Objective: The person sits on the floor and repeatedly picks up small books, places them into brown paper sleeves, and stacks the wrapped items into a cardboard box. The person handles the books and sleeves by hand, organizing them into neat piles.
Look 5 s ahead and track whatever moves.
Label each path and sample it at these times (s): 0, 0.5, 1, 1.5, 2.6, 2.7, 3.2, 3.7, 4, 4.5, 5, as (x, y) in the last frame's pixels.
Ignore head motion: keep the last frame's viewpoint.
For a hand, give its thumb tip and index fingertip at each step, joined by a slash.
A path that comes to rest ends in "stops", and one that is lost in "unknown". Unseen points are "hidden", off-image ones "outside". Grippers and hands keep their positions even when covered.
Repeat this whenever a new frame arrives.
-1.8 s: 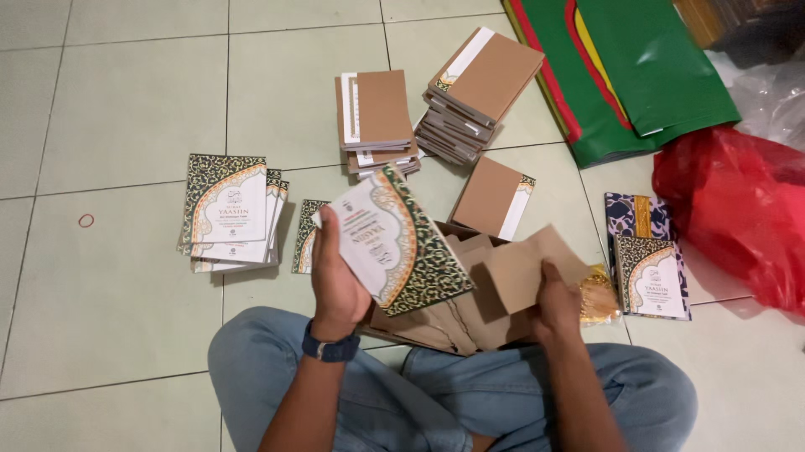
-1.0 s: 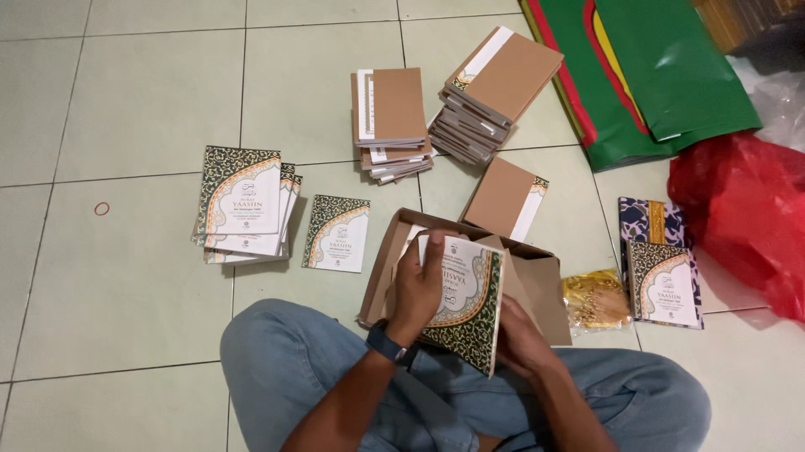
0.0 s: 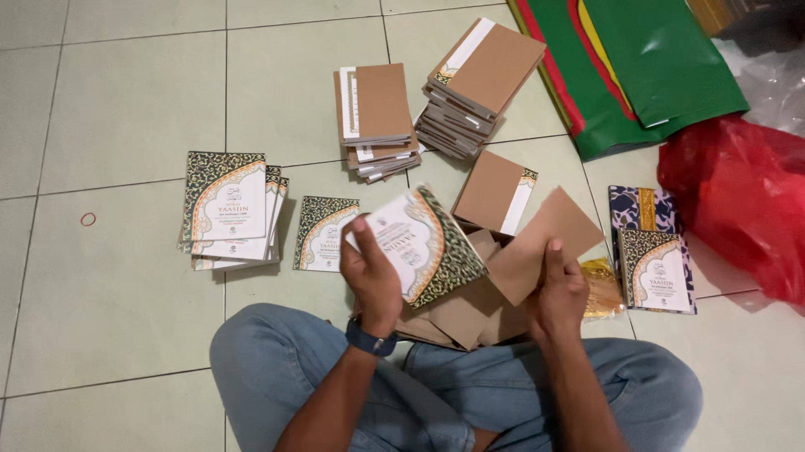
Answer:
Yaasiin booklet: (415, 249) (415, 261) (455, 284) (427, 300) (447, 298) (446, 299) (439, 290) (444, 289) (444, 292) (446, 295) (438, 289)
brown paper sheet: (545, 246) (476, 266) stops
left hand: (356, 225)/(378, 222) (388, 213)/(406, 206) (414, 231)/(434, 240) (394, 223)/(395, 270) (406, 229)/(408, 272) (403, 228)/(408, 273) (386, 228)/(413, 258) (400, 234)/(426, 265) (397, 232)/(418, 268) (398, 230)/(418, 264) (387, 233)/(417, 258)
right hand: (555, 250)/(546, 255) (481, 272)/(482, 271) (478, 289)/(478, 281) (446, 312)/(443, 285) (493, 286)/(497, 279) (504, 285)/(506, 280) (486, 269)/(480, 259) (477, 277)/(481, 272) (494, 279)/(491, 275) (515, 267)/(511, 265) (465, 293)/(473, 276)

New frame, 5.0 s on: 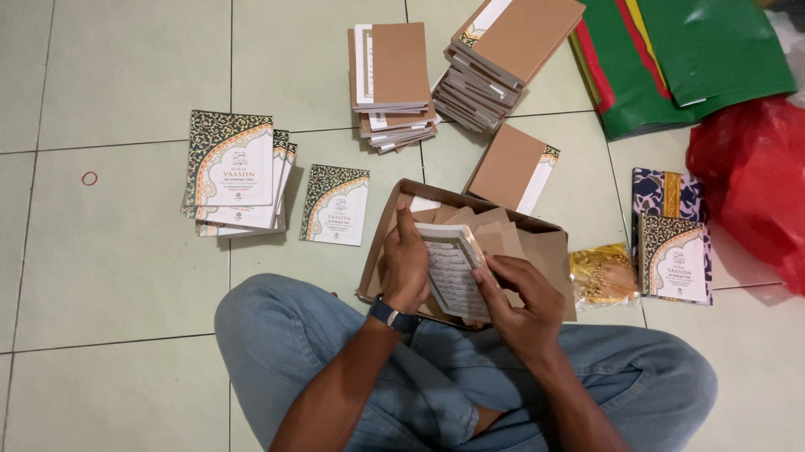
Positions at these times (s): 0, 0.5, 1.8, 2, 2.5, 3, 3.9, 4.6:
Yaasiin booklet: (455, 271) (452, 273) (465, 235) (428, 198) (348, 194) (346, 204) stops
Yaasiin booklet: (513, 168) (513, 168) (513, 168) (513, 168) (513, 168) (513, 168) (552, 178) (505, 235)
left hand: (398, 208)/(429, 236) (396, 205)/(423, 225) (478, 242)/(450, 206) (405, 198)/(394, 162) (337, 182)/(321, 163) (380, 195)/(363, 184) (439, 201)/(433, 181) (489, 244)/(494, 240)
right hand: (479, 275)/(488, 257) (498, 257)/(485, 254) (455, 278)/(464, 258) (441, 282)/(443, 252) (450, 281)/(447, 250) (517, 201)/(532, 190) (586, 193)/(594, 181) (503, 235)/(539, 208)

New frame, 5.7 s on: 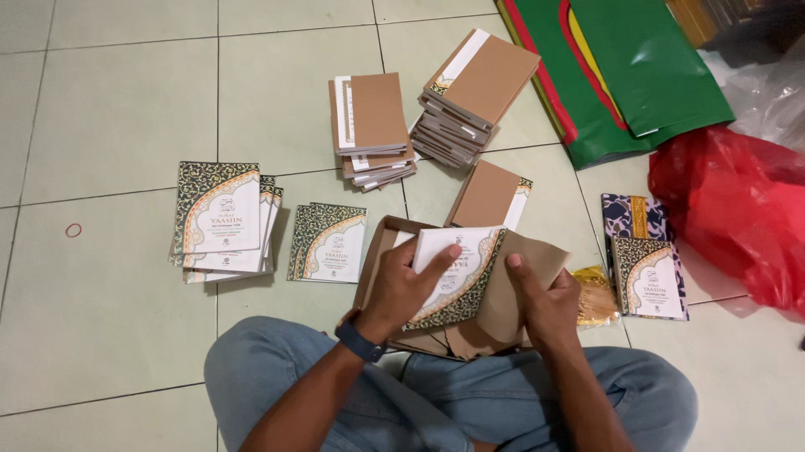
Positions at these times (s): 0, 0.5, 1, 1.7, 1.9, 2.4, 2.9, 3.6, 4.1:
Yaasiin booklet: (453, 276) (458, 265) (459, 265) (437, 249) (442, 250) (441, 250) (439, 247) (430, 262) (473, 279)
brown paper sheet: (521, 284) (525, 284) (526, 282) (522, 241) (532, 244) (532, 241) (528, 245) (502, 286) hidden
left hand: (467, 247)/(451, 268) (459, 243)/(456, 256) (458, 244)/(456, 253) (423, 230)/(424, 226) (426, 229)/(429, 225) (419, 228)/(423, 227) (409, 229)/(414, 226) (400, 230)/(399, 231) (436, 231)/(448, 245)
right hand: (510, 253)/(518, 257) (523, 250)/(522, 258) (528, 247)/(526, 256) (486, 261)/(492, 270) (503, 253)/(504, 265) (504, 254)/(505, 259) (511, 253)/(511, 246) (478, 311)/(490, 250) (490, 268)/(497, 251)

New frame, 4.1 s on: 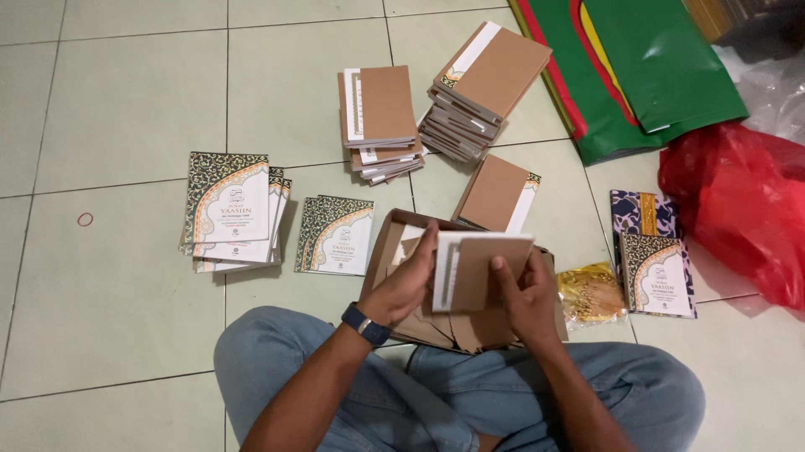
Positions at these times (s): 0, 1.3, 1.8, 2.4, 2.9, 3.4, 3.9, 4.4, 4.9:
Yaasiin booklet: (481, 271) (457, 264) (436, 245) (442, 245) (445, 240) (439, 231) (424, 243) (466, 288) (405, 220)
brown paper sheet: (488, 274) (526, 276) (517, 253) (528, 238) (550, 237) (556, 243) (505, 271) (484, 271) (460, 272)
left hand: (444, 224)/(455, 239) (458, 231)/(457, 239) (425, 215)/(425, 217) (433, 212)/(430, 217) (426, 206)/(424, 207) (409, 206)/(407, 201) (396, 210)/(399, 213) (474, 265)/(472, 219) (358, 212)/(348, 187)
right hand: (497, 262)/(504, 245) (531, 240)/(525, 249) (507, 249)/(512, 242) (502, 247)/(498, 265) (519, 236)/(513, 247) (533, 251)/(524, 250) (476, 278)/(497, 228) (479, 276)/(479, 268) (516, 250)/(517, 254)

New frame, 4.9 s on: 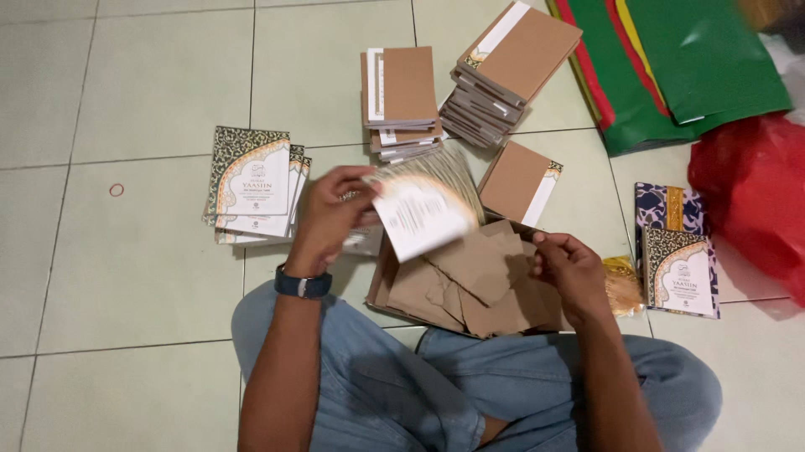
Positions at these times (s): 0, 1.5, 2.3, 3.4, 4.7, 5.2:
Yaasiin booklet: (425, 201) (357, 216) stops
Yaasiin booklet: (521, 183) (521, 183) (584, 181) (496, 278) (483, 277) (483, 277)
brown paper sheet: hidden hidden (571, 184) (539, 299) (557, 315) (559, 316)
left hand: (379, 190)/(370, 166) (414, 254)/(386, 216) (472, 229)/(459, 194) (489, 300)/(501, 281) (485, 267)/(494, 263) (484, 268)/(493, 261)
right hand: (535, 238)/(536, 242) (559, 267)/(556, 253) (588, 200)/(617, 199) (532, 290)/(523, 287) (567, 295)/(552, 293) (570, 295)/(556, 289)

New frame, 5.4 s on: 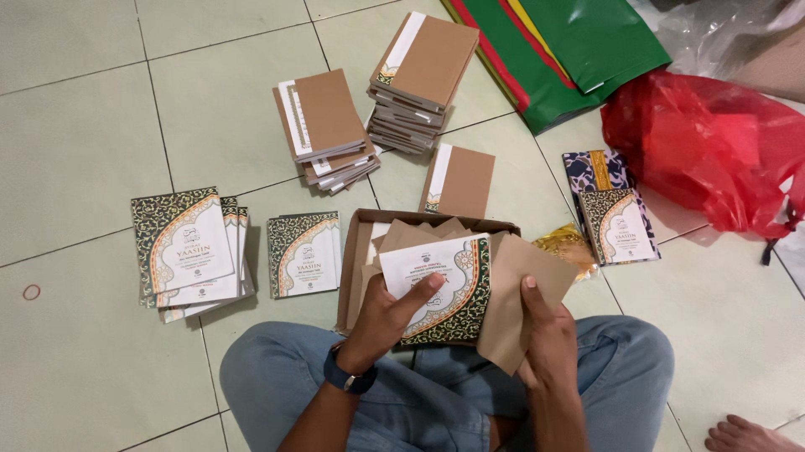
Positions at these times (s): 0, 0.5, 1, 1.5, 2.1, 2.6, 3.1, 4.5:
Yaasiin booklet: (436, 290) (433, 284) (421, 282) (389, 264) (417, 271) (430, 281) (429, 280) (476, 309)
brown paper sheet: (523, 301) (520, 301) (519, 300) (490, 296) (479, 295) stops
left hand: (438, 280)/(445, 272) (432, 276)/(441, 262) (416, 283)/(419, 246) (363, 259)/(351, 228) (413, 268)/(410, 246) (437, 284)/(437, 267) (448, 281)/(437, 267) (414, 257)/(455, 258)
right hand: (529, 279)/(517, 275) (524, 281)/(515, 274) (526, 276)/(513, 277) (499, 276)/(504, 287) (481, 279)/(486, 273) (489, 281)/(492, 278) (501, 283)/(499, 282) (507, 300)/(507, 279)

